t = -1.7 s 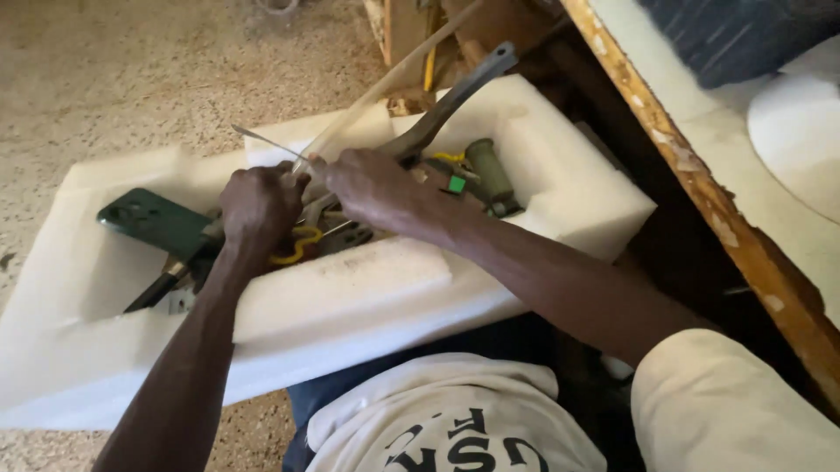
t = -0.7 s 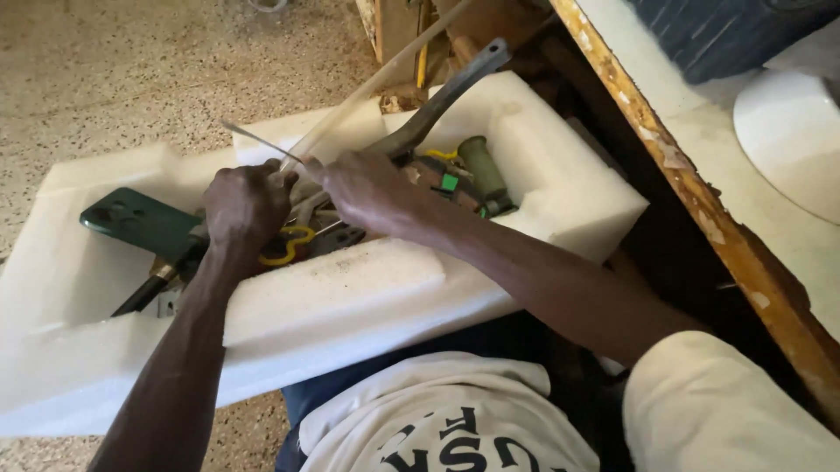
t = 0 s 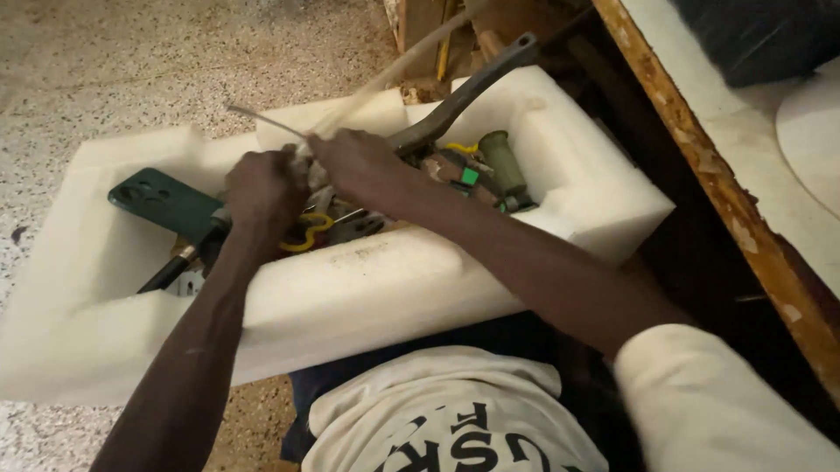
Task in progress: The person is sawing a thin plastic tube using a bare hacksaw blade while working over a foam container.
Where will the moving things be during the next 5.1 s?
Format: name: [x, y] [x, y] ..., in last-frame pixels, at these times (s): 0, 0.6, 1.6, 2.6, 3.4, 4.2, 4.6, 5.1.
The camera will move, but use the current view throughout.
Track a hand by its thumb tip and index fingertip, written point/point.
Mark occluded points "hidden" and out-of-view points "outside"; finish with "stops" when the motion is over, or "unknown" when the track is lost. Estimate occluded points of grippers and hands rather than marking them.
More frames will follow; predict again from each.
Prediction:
bare hacksaw blade: [276, 125] [285, 137] [285, 126] [312, 142] [272, 81] [251, 93] stops
long translucent plastic tube: [374, 85] [376, 92] [375, 90] [385, 98] [397, 89] stops
left hand: [297, 164]/[296, 156] [298, 177]/[292, 157] [298, 173]/[299, 158] [305, 179]/[306, 167] [318, 171]/[310, 161] [322, 180]/[309, 168] stops
right hand: [335, 166]/[315, 145] [345, 176]/[329, 157] [347, 174]/[338, 183] [372, 191]/[356, 179] [321, 119]/[333, 132] [311, 132]/[314, 137] stops

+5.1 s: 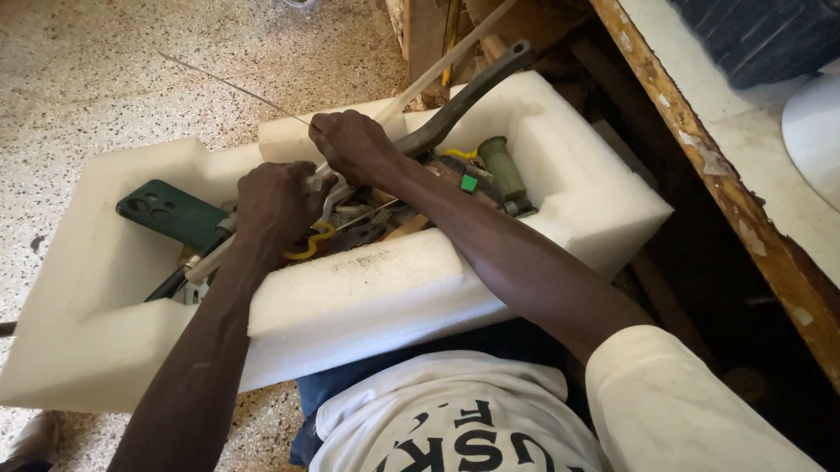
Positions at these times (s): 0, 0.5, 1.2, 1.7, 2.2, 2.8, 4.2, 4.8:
bare hacksaw blade: [260, 98] [261, 101] [263, 79] [317, 44] [294, 47] [342, 55] [302, 140] [284, 136]
long translucent plastic tube: [403, 98] [404, 98] [399, 100] [407, 82] [409, 88] [415, 78] [377, 96] [370, 100]
left hand: [327, 182]/[313, 173] [328, 181]/[313, 174] [332, 177]/[327, 162] [306, 94]/[295, 121] [331, 126]/[332, 155] [340, 168]/[322, 182] [323, 167]/[311, 183] [314, 164]/[305, 173]
right hand: [317, 137]/[318, 139] [315, 138]/[318, 140] [316, 128]/[324, 131] [327, 76]/[332, 89] [328, 91]/[331, 105] [348, 78]/[344, 99] [352, 164]/[328, 147] [335, 177]/[339, 185]

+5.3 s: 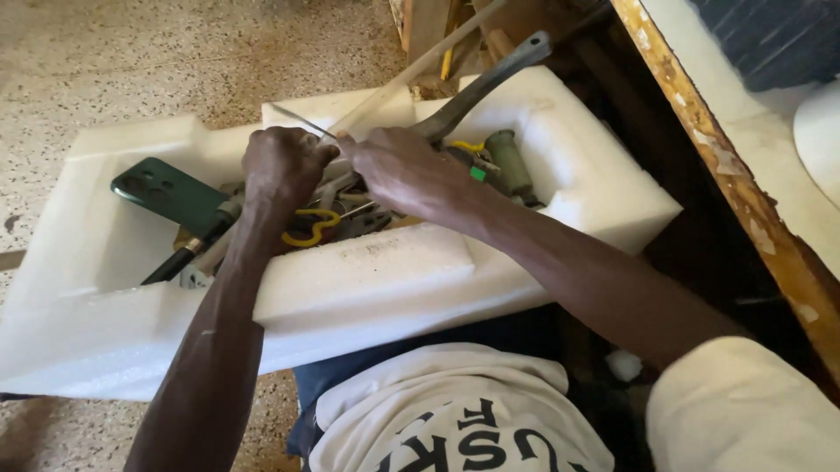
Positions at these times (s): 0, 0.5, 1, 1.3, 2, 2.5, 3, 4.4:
bare hacksaw blade: [312, 126] [311, 127] [308, 123] [387, 108] [337, 134] [314, 107] [292, 81] [299, 83]
long translucent plastic tube: [387, 90] [393, 93] [409, 96] [380, 80] [368, 74] [410, 64] [393, 72] [405, 79]
left hand: [325, 158]/[318, 159] [325, 155]/[321, 159] [346, 165]/[340, 161] [321, 150]/[315, 140] [304, 140]/[295, 118] [315, 150]/[308, 160] [314, 136]/[299, 150] [333, 138]/[328, 132]
right hand: [370, 170]/[361, 165] [365, 166]/[353, 157] [361, 166]/[362, 170] [418, 159]/[406, 140] [361, 152]/[366, 147] [361, 91]/[344, 107] [312, 89]/[316, 108] [321, 97]/[323, 102]

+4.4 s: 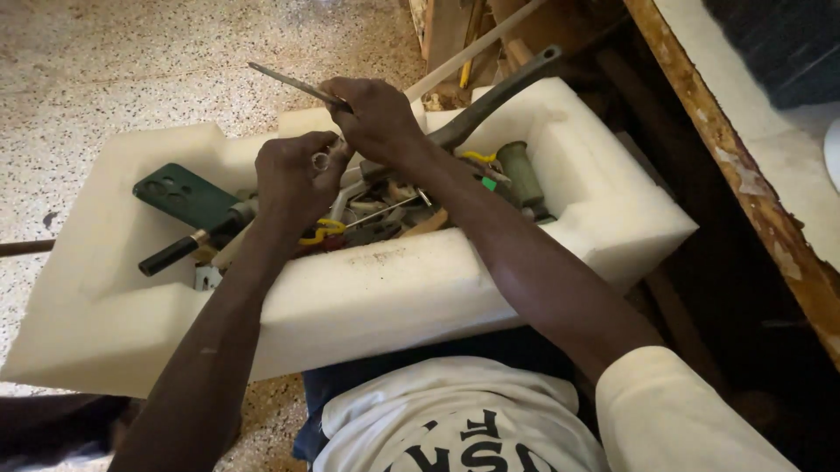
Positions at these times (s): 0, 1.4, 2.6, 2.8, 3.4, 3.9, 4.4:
bare hacksaw blade: [315, 92] [319, 112] [336, 60] [335, 76] [313, 93] [300, 114] [299, 115]
long translucent plastic tube: [420, 88] [426, 95] [419, 65] [422, 70] [398, 84] [379, 87] [403, 88]
short translucent tube piece: [320, 161] [332, 165] [314, 145] [313, 147] [304, 150] [304, 144] [315, 146]
left hand: [346, 146]/[342, 140] [348, 159]/[345, 153] [321, 127]/[310, 148] [336, 146]/[319, 123] [328, 148]/[312, 144] [328, 140]/[312, 146] [333, 153]/[324, 160]
right hand: [336, 106]/[338, 111] [340, 125]/[337, 116] [359, 72]/[362, 79] [359, 95]/[363, 88] [362, 138]/[359, 118] [346, 146]/[325, 120] [346, 149]/[328, 143]

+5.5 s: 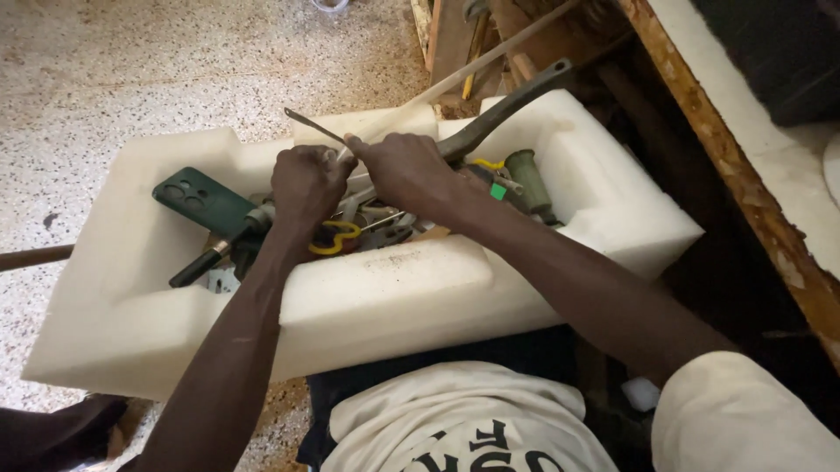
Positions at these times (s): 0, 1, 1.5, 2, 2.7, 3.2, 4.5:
bare hacksaw blade: [324, 131] [328, 127] [323, 125] [339, 132] [334, 141] [331, 135] [434, 217]
long translucent plastic tube: [417, 102] [427, 104] [421, 103] [410, 101] [408, 109] [415, 109] [413, 70]
short translucent tube piece: [329, 156] [342, 159] [349, 157] [339, 153] [331, 162] [334, 161] [298, 128]
left hand: [340, 159]/[340, 170] [356, 159]/[355, 172] [363, 164]/[352, 177] [351, 162]/[345, 172] [345, 169]/[339, 169] [352, 167]/[348, 168] [325, 160]/[316, 153]
right hand: [378, 159]/[352, 143] [375, 160]/[356, 153] [367, 160]/[358, 155] [390, 178]/[380, 173] [395, 183]/[369, 173] [395, 176]/[371, 166] [336, 118]/[335, 101]

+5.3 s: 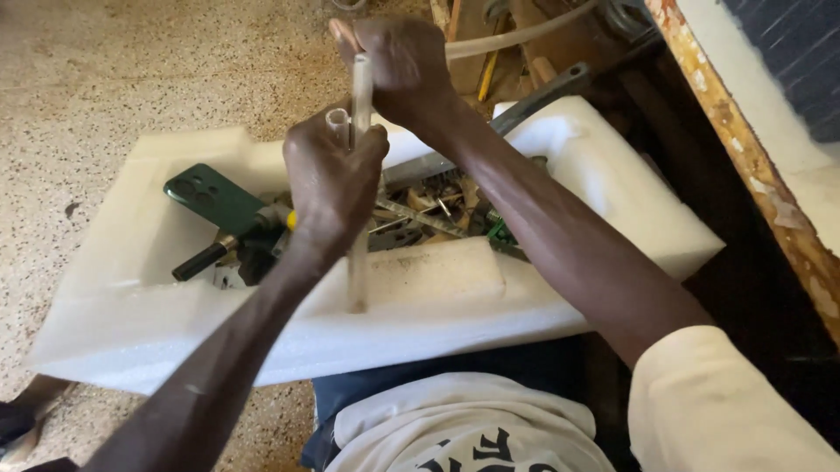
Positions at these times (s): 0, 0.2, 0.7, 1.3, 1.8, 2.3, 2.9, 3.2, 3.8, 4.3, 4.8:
bare hacksaw blade: [446, 227] [446, 227] [446, 227] [446, 227] [446, 227] [469, 189] [373, 109] [339, 112] [364, 142] [348, 129] [342, 130]
long translucent plastic tube: [466, 49] [460, 38] [472, 24] [508, 75] [445, 80] [393, 44] [431, 90] [428, 98] [425, 105] [422, 102] [410, 108]
short translucent tube piece: [339, 125] [347, 122] [340, 123] [370, 173] [336, 156] [264, 133] [332, 162] [343, 170] [350, 174] [348, 169] [335, 175]
left hand: [366, 137]/[371, 114] [378, 111]/[357, 87] [370, 132]/[347, 79] [386, 147]/[384, 159] [365, 148]/[357, 128] [311, 108]/[304, 136] [367, 158]/[362, 155] [365, 162]/[349, 145] [366, 164]/[358, 147] [366, 162]/[364, 154] [366, 166]/[355, 149]
right hand: [337, 27]/[368, 72] outside/[352, 25] [348, 18]/[373, 49] [401, 95]/[417, 113] [503, 200]/[500, 198] [555, 217]/[542, 212] [452, 171]/[443, 155] [430, 179]/[404, 149] [412, 194]/[390, 174] [394, 176]/[369, 147] [395, 179]/[364, 152]

